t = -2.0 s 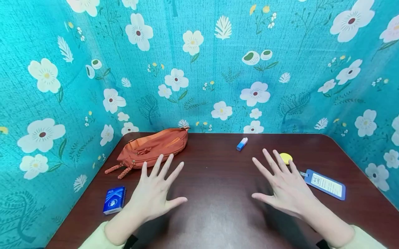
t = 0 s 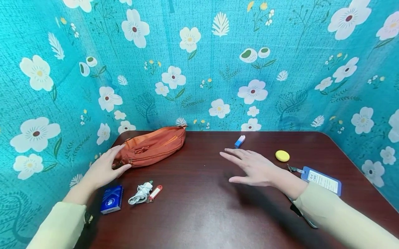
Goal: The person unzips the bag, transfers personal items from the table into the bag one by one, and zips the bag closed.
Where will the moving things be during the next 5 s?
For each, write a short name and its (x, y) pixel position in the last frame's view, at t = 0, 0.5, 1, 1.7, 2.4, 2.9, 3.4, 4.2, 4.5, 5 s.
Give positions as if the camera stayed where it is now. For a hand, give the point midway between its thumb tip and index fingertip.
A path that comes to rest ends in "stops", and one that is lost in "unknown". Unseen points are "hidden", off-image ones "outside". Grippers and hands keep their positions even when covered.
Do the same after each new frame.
orange zippered waist bag: (152, 147) (152, 147) (152, 147) (155, 149) (170, 151) (185, 155) (193, 159) (211, 171) (214, 173) (214, 174)
left hand: (130, 155) (127, 152) (130, 154) (132, 157) (154, 161) (172, 168) (182, 174) (205, 192) (207, 196) (206, 196)
right hand: (228, 167) (218, 165) (206, 164) (205, 162) (216, 162) (224, 160) (229, 158) (240, 165) (239, 167) (218, 173)

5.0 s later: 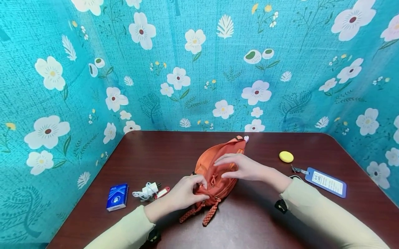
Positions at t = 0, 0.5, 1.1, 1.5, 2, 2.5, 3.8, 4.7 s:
left hand: (211, 195) (211, 195) (210, 195) (210, 195) (210, 196) (209, 198) (214, 209) (216, 169)
right hand: (222, 172) (215, 182) (216, 187) (215, 186) (215, 182) (220, 170) (235, 140) (234, 140)

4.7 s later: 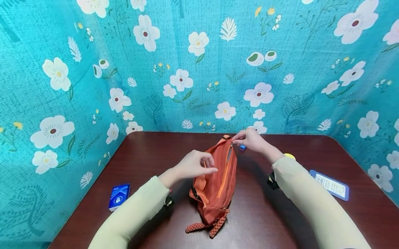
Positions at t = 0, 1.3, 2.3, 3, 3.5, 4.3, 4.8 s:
left hand: (219, 170) (225, 162) (220, 166) (219, 165) (218, 165) (217, 166) (210, 165)
right hand: (236, 142) (235, 143) (239, 149) (228, 168) (229, 174) (231, 175) (236, 174)

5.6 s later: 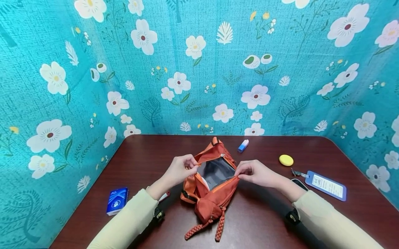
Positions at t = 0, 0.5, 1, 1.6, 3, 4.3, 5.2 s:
right hand: (239, 178) (242, 169) (250, 162) (254, 148) (245, 145) (248, 151) (242, 151)

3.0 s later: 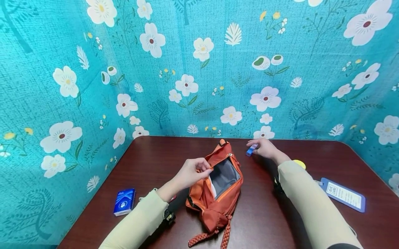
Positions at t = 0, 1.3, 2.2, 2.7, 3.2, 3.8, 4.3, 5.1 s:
blue and pink lipstick tube: (251, 150) (253, 154) (249, 153) (243, 161) (235, 167) (225, 175) (221, 182) (217, 184)
right hand: (254, 149) (257, 155) (251, 155) (242, 163) (234, 170) (225, 177) (224, 181) (234, 180)

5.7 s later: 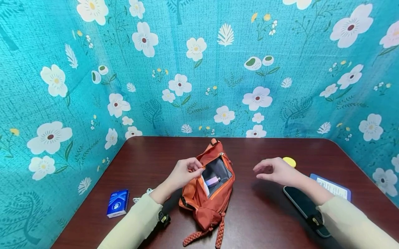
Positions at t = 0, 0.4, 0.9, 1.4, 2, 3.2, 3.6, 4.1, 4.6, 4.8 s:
round yellow case: (289, 163) (289, 163) (289, 163) (288, 162) (285, 162) (246, 160) (234, 165) (223, 171) (216, 175) (215, 176)
right hand: (259, 175) (277, 167) (286, 163) (286, 164) (285, 163) (246, 162) (234, 167) (223, 173) (217, 177) (215, 178)

